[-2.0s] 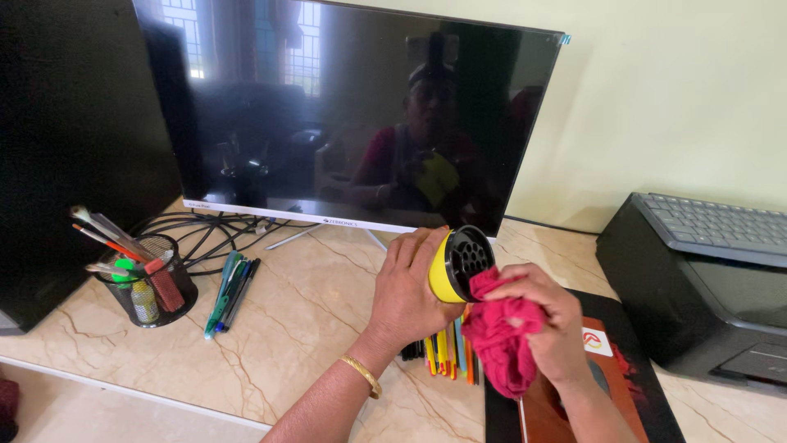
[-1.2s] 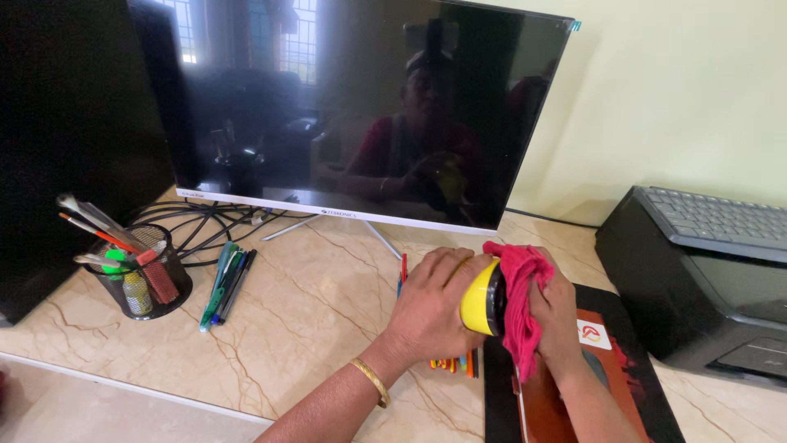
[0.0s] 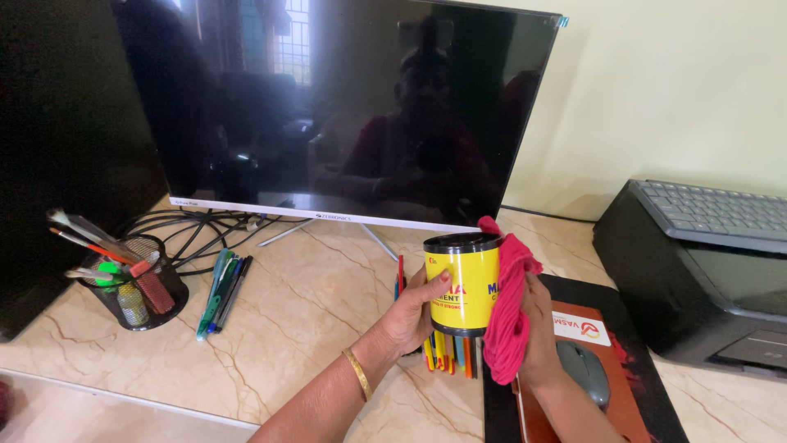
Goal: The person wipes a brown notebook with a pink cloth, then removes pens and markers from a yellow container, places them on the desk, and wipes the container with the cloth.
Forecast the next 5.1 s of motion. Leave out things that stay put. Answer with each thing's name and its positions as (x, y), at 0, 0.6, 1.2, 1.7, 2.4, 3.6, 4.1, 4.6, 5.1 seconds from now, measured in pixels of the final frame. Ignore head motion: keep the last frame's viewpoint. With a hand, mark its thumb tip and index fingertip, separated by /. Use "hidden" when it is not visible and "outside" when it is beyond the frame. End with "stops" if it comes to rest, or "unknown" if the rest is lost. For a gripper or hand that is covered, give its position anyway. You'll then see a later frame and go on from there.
yellow cylindrical pen holder with black rims: (462, 284) (454, 284) (462, 274) (470, 292) (471, 296) (461, 278) (466, 286) (464, 296) (472, 312)
pink cloth: (509, 304) (477, 302) (489, 292) (519, 299) (518, 304) (491, 287) (528, 283) (486, 252) (491, 290)
left hand: (450, 274)/(462, 254) (451, 269)/(466, 255) (452, 262)/(458, 250) (451, 271)/(475, 267) (457, 277)/(475, 272) (461, 273)/(465, 250) (470, 325)/(466, 247) (483, 344)/(474, 254) (484, 355)/(483, 266)
right hand: (485, 308)/(496, 266) (489, 290)/(496, 246) (498, 285)/(515, 239) (501, 291)/(503, 244) (518, 282)/(511, 237) (501, 279)/(509, 240) (543, 267)/(551, 234) (491, 293)/(478, 256) (517, 297)/(507, 286)

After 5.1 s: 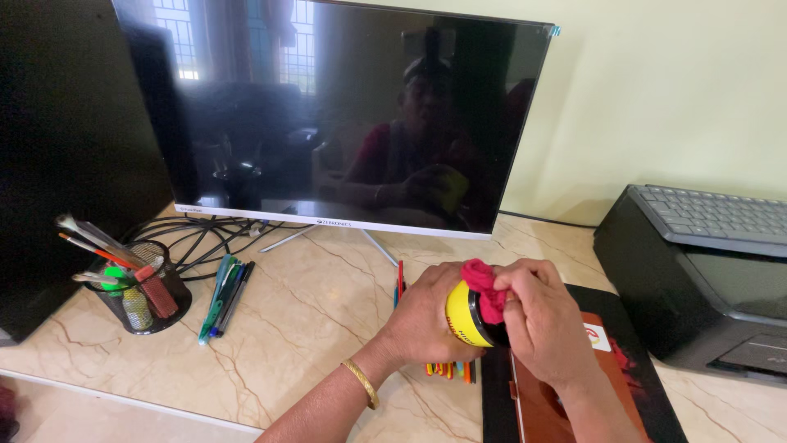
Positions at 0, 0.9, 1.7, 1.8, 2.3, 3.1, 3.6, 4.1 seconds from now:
yellow cylindrical pen holder with black rims: (469, 313) (463, 298) (463, 292) (456, 283) (455, 282) (443, 265) stops
pink cloth: (486, 290) (478, 317) (503, 293) (499, 291) (501, 317) (498, 326) (504, 337) (514, 302)
left hand: (481, 355)/(479, 267) (478, 351)/(478, 263) (475, 339)/(472, 252) (470, 331)/(463, 246) (462, 326)/(460, 245) (458, 310)/(439, 229) (455, 305)/(439, 231) (443, 294)/(431, 230)
right hand: (511, 297)/(501, 286) (497, 318)/(485, 309) (506, 283)/(504, 252) (497, 283)/(501, 245) (499, 290)/(494, 263) (500, 312)/(486, 289) (517, 314)/(494, 288) (524, 286)/(524, 288)

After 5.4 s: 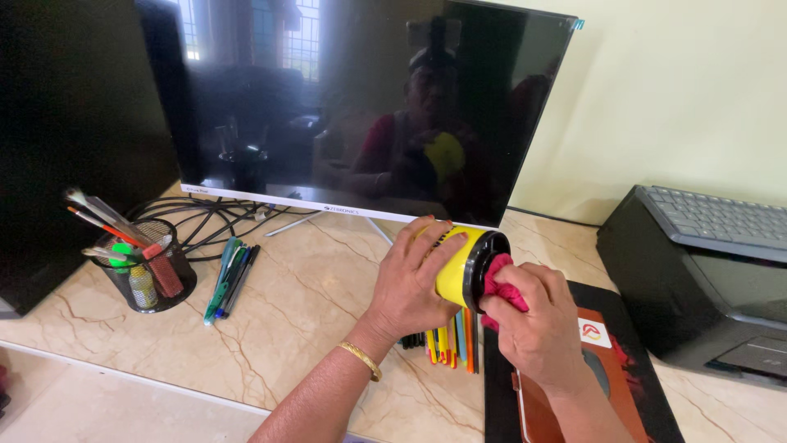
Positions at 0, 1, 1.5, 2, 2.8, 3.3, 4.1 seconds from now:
yellow cylindrical pen holder with black rims: (464, 266) (470, 270) (465, 280) (470, 269) (465, 273) (473, 282) (475, 290)
pink cloth: (502, 287) (510, 326) (480, 262) (526, 296) (495, 306) (518, 300) (511, 299)
left hand: (459, 297)/(462, 235) (472, 307)/(460, 233) (481, 309)/(467, 235) (477, 313)/(465, 233) (479, 297)/(471, 246) (470, 288)/(475, 255) (462, 272)/(475, 254)
right hand: (502, 311)/(489, 304) (527, 264)/(525, 273) (482, 295)/(486, 252) (540, 294)/(527, 277) (519, 273)/(513, 242) (500, 290)/(497, 250) (527, 268)/(502, 248)

